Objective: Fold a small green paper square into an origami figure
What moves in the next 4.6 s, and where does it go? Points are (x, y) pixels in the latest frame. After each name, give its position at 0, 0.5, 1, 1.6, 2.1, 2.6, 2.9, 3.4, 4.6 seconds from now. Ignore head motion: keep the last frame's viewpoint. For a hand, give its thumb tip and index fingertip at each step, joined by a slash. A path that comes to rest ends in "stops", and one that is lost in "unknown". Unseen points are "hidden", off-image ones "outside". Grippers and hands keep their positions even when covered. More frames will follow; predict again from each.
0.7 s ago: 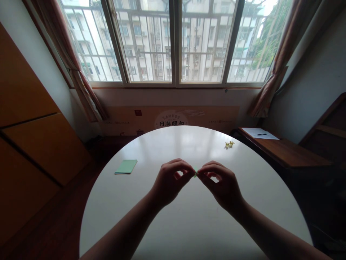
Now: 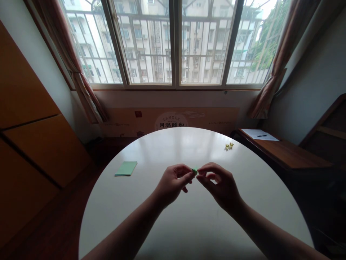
left hand: (197, 174)/(195, 177) (198, 178)/(194, 182) (198, 177)/(193, 182) (198, 179)/(193, 184) (195, 176)/(190, 180) (196, 175)/(193, 180) (192, 168)/(190, 167) (194, 169)/(192, 170) (192, 170)/(191, 172)
right hand: (198, 176)/(199, 172) (196, 172)/(197, 177) (198, 172)/(199, 176) (199, 170)/(200, 176) (199, 168)/(197, 171) (194, 173)/(195, 173) (195, 170)/(195, 172) (194, 172)/(194, 174) (195, 173)/(195, 174)

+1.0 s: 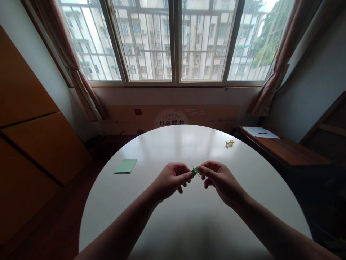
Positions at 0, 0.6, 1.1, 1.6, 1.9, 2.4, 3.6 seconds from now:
left hand: (197, 174)/(192, 179) (198, 175)/(192, 180) (195, 173)/(189, 177) (196, 172)/(193, 177) (192, 164)/(189, 163) (193, 166)/(191, 167) (191, 167)/(190, 169)

